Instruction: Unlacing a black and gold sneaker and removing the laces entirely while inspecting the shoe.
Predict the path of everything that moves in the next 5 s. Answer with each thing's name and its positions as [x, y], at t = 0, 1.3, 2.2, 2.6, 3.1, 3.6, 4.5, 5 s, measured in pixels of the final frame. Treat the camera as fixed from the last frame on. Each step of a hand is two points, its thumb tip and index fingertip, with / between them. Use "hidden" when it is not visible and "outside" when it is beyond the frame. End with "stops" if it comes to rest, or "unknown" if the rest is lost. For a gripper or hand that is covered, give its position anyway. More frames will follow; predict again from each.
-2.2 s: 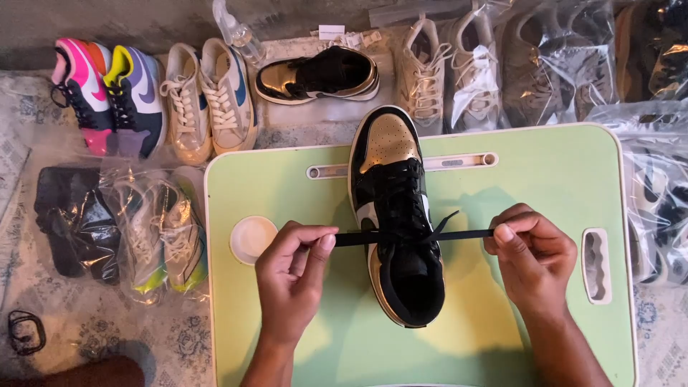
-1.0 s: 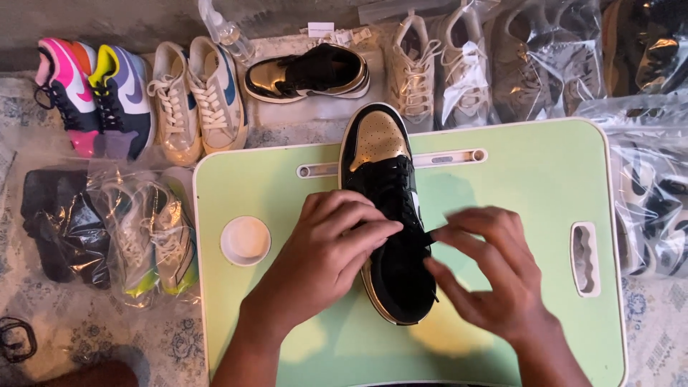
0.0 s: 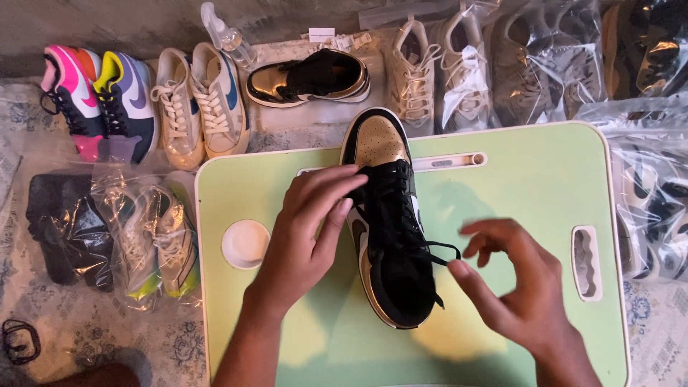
left hand: [346, 203]/[365, 177] [342, 244]/[345, 240] [337, 248]/[336, 255] [344, 253]/[335, 259] [335, 263]/[320, 272] [322, 270]/[306, 276] [316, 253]/[301, 259] [424, 225]/[404, 224]
right hand: [456, 261]/[465, 234] [446, 256]/[448, 254] [447, 240]/[448, 251] [449, 230]/[453, 251] [450, 230]/[458, 252] [456, 232]/[467, 252] [464, 250]/[470, 266] [365, 330]/[377, 309]

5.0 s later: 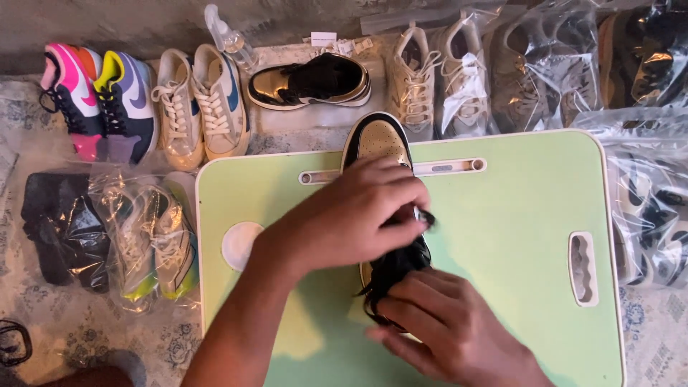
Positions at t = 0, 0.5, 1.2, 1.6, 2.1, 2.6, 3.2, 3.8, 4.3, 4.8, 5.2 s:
black shoelace: [398, 257] [397, 251] [398, 245] [403, 246] [402, 245] [405, 243] [414, 242] [418, 240] [413, 239] [403, 244] [402, 244]
left hand: [427, 229]/[408, 227] [411, 291]/[372, 271] [365, 243]/[368, 240] [386, 277]/[382, 230] [367, 253]/[368, 254] [384, 244]/[388, 237] [404, 244]/[397, 245] [411, 250]/[396, 250] [409, 240]/[387, 200] [374, 247]/[380, 237] [385, 273]/[367, 250]
right hand: [368, 332]/[379, 311] [460, 236]/[387, 229] [437, 259]/[442, 251] [437, 247]/[419, 221] [438, 239]/[439, 235] [439, 248]/[432, 237] [443, 270]/[432, 262] [439, 282]/[428, 277] [439, 279]/[424, 274] [420, 289]/[423, 275] [441, 276]/[445, 270]

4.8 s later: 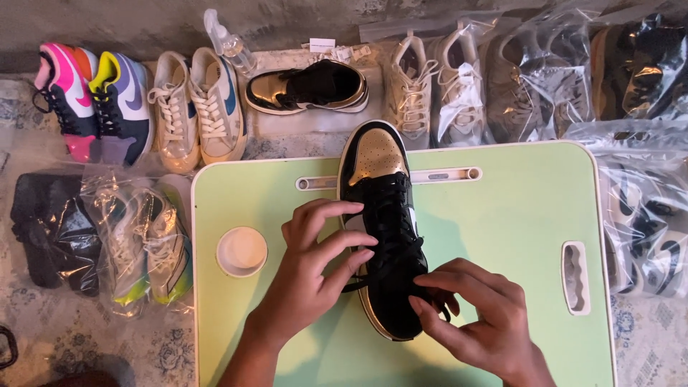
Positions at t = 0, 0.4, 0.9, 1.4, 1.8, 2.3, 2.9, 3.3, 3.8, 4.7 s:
black and gold sneaker with laces: [383, 229] [383, 229] [383, 229] [384, 231] [386, 229] [414, 253] [389, 224] [387, 220] [385, 212] [386, 212]
black shoelace: [398, 253] [396, 252] [417, 204] stops
left hand: [369, 255]/[374, 245] [379, 282]/[362, 258] [385, 297]/[349, 254] [384, 300]/[338, 240] [368, 313]/[352, 245] [320, 259]/[298, 186] [315, 273]/[284, 199] [312, 269]/[284, 195] [307, 250]/[277, 186] [307, 232]/[310, 190]
right hand: [414, 298]/[418, 284] [436, 285]/[439, 279] [437, 293]/[446, 252] [396, 324]/[430, 233] [376, 325]/[464, 253] [514, 306]/[511, 203] [489, 220]/[495, 201] [491, 222]/[495, 213] [486, 210]/[479, 210] [497, 225]/[532, 182]

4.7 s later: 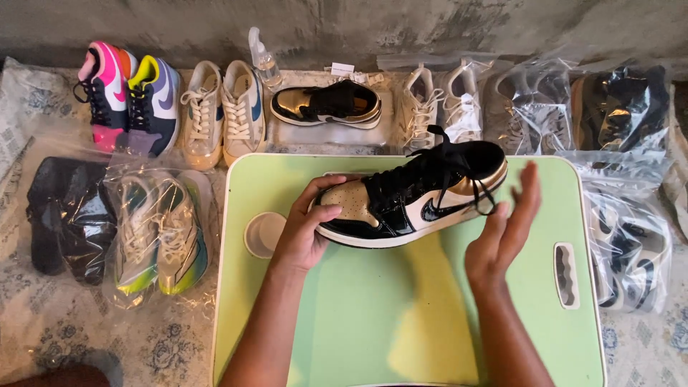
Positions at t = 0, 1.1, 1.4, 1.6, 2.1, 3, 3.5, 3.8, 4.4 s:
black and gold sneaker with laces: [409, 198] [416, 205] [409, 201] [423, 215] [392, 184] [399, 217] [401, 184] [417, 195] [412, 192]
left hand: [341, 208]/[344, 174] [340, 221]/[349, 187] [333, 221]/[346, 171] [362, 231]/[382, 193] [403, 244]/[379, 180] [337, 205]/[314, 173] [340, 205]/[311, 170] [358, 218]/[337, 179] [351, 215]/[328, 176]
right hand: [506, 205]/[536, 168] [523, 218]/[543, 194] [493, 184]/[503, 152] [506, 168]/[494, 133] [398, 246]/[429, 163] [481, 221]/[409, 184] [490, 197]/[483, 152] [489, 193]/[501, 159] [490, 188]/[498, 157]

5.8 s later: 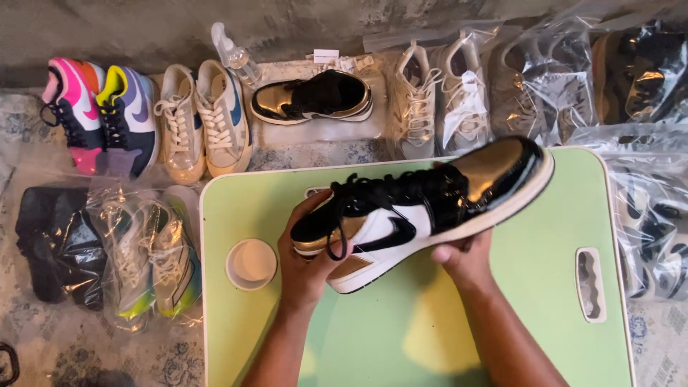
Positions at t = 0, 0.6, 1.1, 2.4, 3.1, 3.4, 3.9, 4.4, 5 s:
black and gold sneaker with laces: [419, 215] [428, 221] [420, 218] [439, 210] [414, 210] [406, 203] [403, 264] [436, 251] [404, 234]
left hand: [345, 240]/[323, 189] [377, 279]/[368, 208] [360, 258]/[370, 233] [382, 281]/[347, 183] [300, 224]/[292, 182] [305, 240]/[281, 189] [287, 209]/[310, 189] [365, 250]/[329, 197] [332, 332]/[330, 247]
right hand: [431, 247]/[457, 189] [429, 258]/[444, 201] [430, 265]/[440, 211] [449, 229]/[453, 185] [510, 226]/[522, 172] [553, 267]/[516, 188] [451, 253]/[397, 189] [464, 249]/[451, 170] [480, 228]/[527, 180]

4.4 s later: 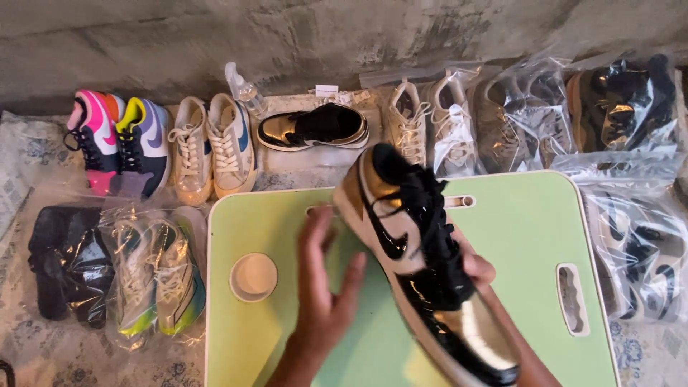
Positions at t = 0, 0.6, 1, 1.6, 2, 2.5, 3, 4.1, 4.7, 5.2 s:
black and gold sneaker with laces: [425, 263] [393, 245] [395, 246] [399, 243] [405, 252] [401, 254] [398, 256] [399, 256] [461, 284] [401, 243]
left hand: [358, 257]/[327, 211] [328, 331]/[328, 255] [309, 252]/[310, 226] [300, 237]/[316, 217] [363, 301]/[330, 222] [357, 305]/[334, 230] [352, 301]/[339, 237] [343, 313]/[333, 233] outside/[408, 269] [439, 345]/[366, 260]
right hand: [448, 259]/[437, 190] [462, 241]/[504, 199] [505, 231]/[476, 206] [498, 230]/[470, 207] [513, 234]/[483, 215] [510, 235]/[475, 216] [504, 235]/[470, 215] [501, 222]/[474, 202] [552, 192]/[521, 180] [393, 274]/[447, 197]

